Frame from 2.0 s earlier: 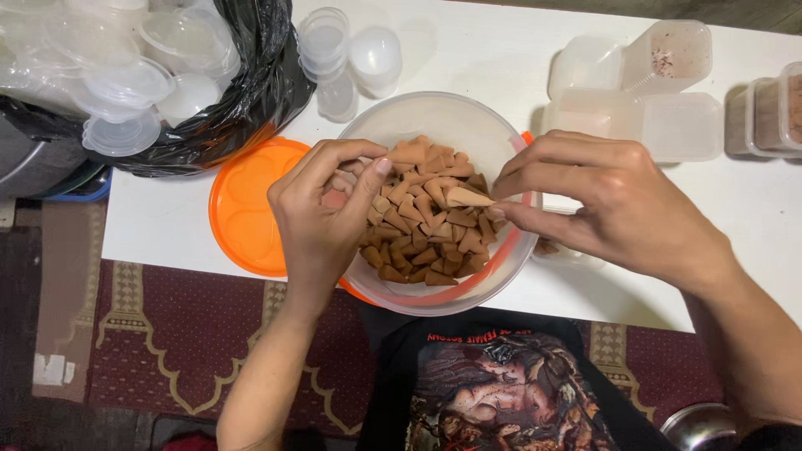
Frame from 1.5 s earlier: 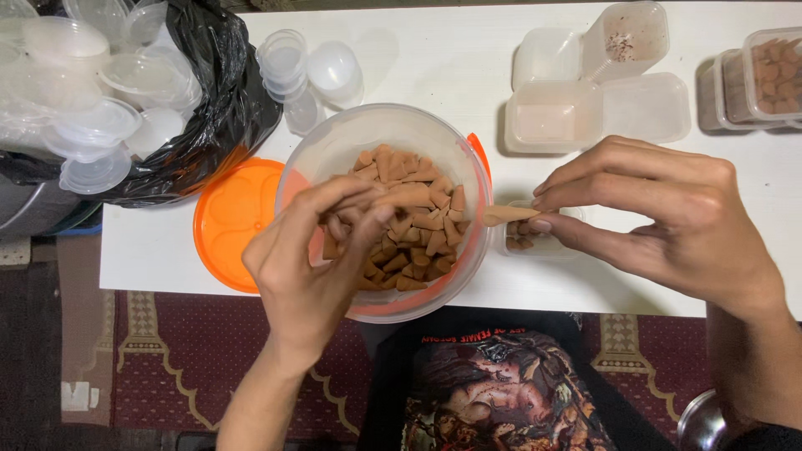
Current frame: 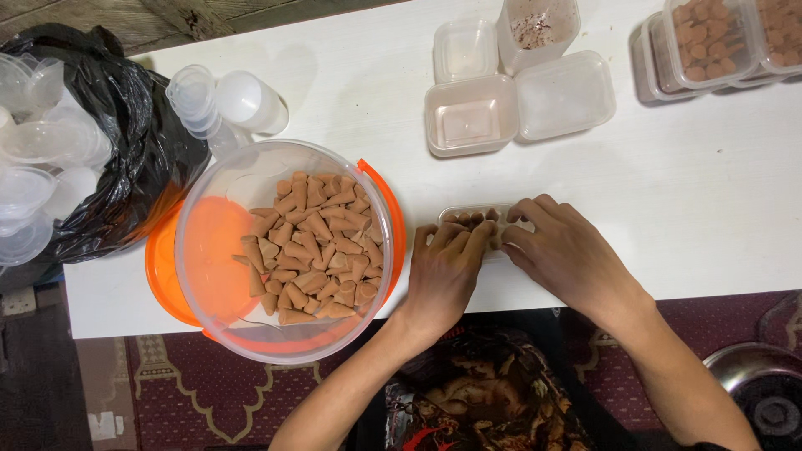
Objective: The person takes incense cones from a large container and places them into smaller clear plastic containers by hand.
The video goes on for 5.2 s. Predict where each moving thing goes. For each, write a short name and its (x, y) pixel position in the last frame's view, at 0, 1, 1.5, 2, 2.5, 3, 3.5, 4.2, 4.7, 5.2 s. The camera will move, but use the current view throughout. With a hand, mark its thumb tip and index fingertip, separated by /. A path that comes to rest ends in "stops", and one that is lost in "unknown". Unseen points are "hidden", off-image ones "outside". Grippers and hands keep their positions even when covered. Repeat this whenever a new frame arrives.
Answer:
left hand: (479, 239)/(489, 229) (471, 266)/(452, 213) (473, 264)/(447, 208) (472, 268)/(448, 205) (471, 268)/(448, 204) (472, 288)/(429, 217) outside/(384, 382) (202, 255)/(196, 224) (195, 235)/(191, 194) (194, 235)/(185, 198)
right hand: (510, 250)/(509, 238) (505, 253)/(511, 251) (503, 256)/(508, 256) (516, 254)/(513, 252) (514, 256)/(505, 252) (542, 236)/(534, 217) (499, 245)/(494, 223) (335, 226)/(295, 215) (327, 206)/(299, 186) (338, 196)/(298, 183)

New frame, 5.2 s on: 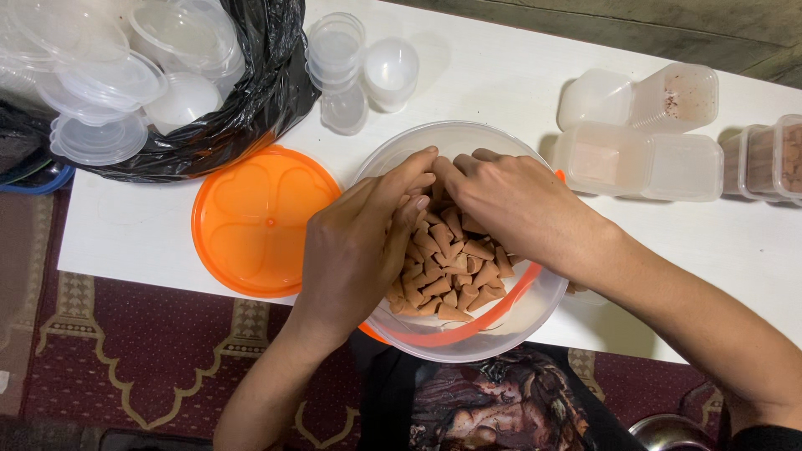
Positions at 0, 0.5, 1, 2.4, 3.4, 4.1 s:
brown incense cone: hidden hidden hidden hidden (404, 236) (442, 244)
left hand: (419, 196)/(430, 154) (420, 195)/(438, 164) (386, 273)/(424, 266) (428, 286)/(387, 284) (396, 219)/(406, 216) (441, 257)/(451, 188)
right hand: (489, 195)/(455, 170) (488, 222)/(511, 203) (526, 210)/(489, 194) (467, 218)/(461, 218) (442, 281)/(398, 281) (492, 287)/(462, 261)

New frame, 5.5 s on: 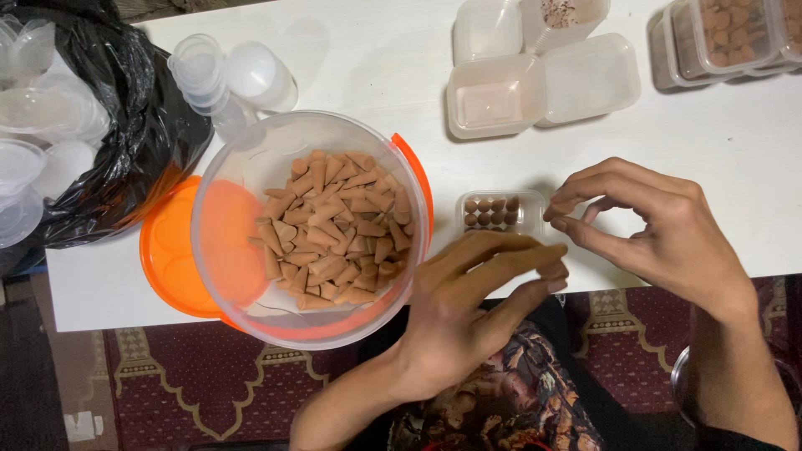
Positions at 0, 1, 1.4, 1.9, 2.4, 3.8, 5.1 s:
left hand: (556, 280)/(560, 250) (525, 207)/(531, 202) (520, 212)/(522, 203) (520, 263)/(503, 184) (509, 261)/(503, 191) (543, 265)/(528, 218) (279, 234)/(283, 182)
right hand: (562, 226)/(555, 200) (527, 228)/(533, 227) (526, 226)/(534, 225) (530, 226)/(534, 221) (536, 232)/(538, 225) (533, 212)/(533, 206) (369, 223)/(357, 203)

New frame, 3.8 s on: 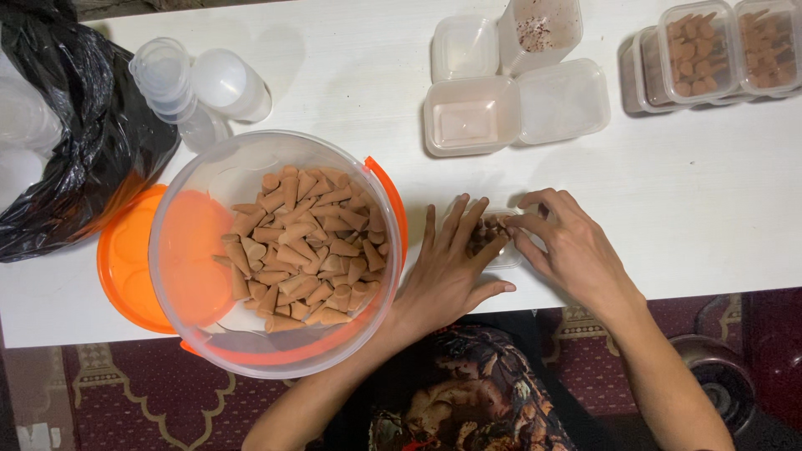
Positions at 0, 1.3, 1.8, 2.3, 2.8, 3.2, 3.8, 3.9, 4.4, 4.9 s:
brown incense cone: hidden hidden hidden hidden (319, 265) (352, 277) (461, 251) (479, 251) (536, 241) (535, 242)
brown incense cone: hidden hidden hidden hidden hidden hidden (255, 272) (337, 361) (494, 299) (477, 234)
left hand: (518, 287)/(504, 239) (248, 261)/(252, 210) (254, 237)/(291, 207) (283, 232)/(281, 218) (267, 232)/(289, 211) (262, 240)/(240, 233) (252, 282)/(235, 272) (339, 357)/(326, 364) (497, 312)/(492, 301) (481, 242)/(479, 231)
right hand: (509, 233)/(509, 226) (342, 257)/(329, 236) (310, 272)/(335, 259) (340, 259)/(349, 262) (330, 280)/(329, 258) (368, 289)/(345, 266) (474, 263)/(473, 237) (489, 265)/(490, 245) (534, 256)/(524, 237) (532, 246)/(520, 236)

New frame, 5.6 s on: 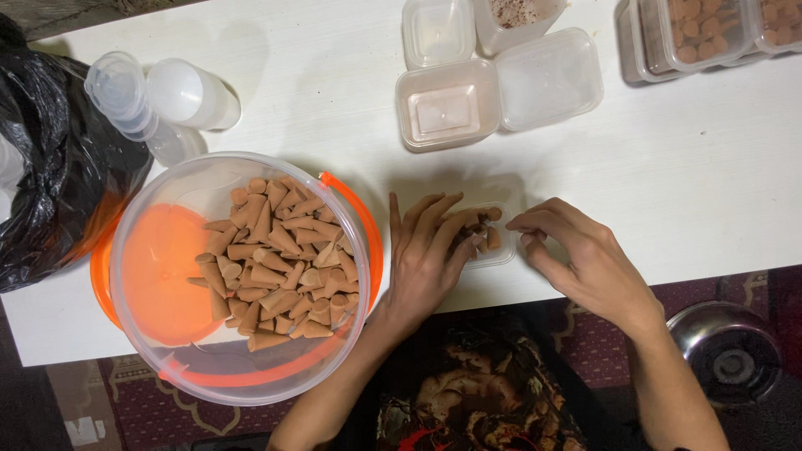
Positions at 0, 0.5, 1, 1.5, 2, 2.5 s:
brown incense cone: (529, 237) (488, 239) (466, 247) (471, 242) (487, 240) hidden
left hand: (479, 237)/(473, 214) (488, 267)/(459, 196) (476, 278)/(448, 207) (473, 274)/(447, 211) (474, 278)/(446, 214) (482, 276)/(462, 215)
right hand: (524, 236)/(513, 232) (484, 241)/(494, 229) (467, 240)/(482, 236) (470, 239)/(484, 221) (508, 242)/(507, 224) (499, 246)/(508, 243)

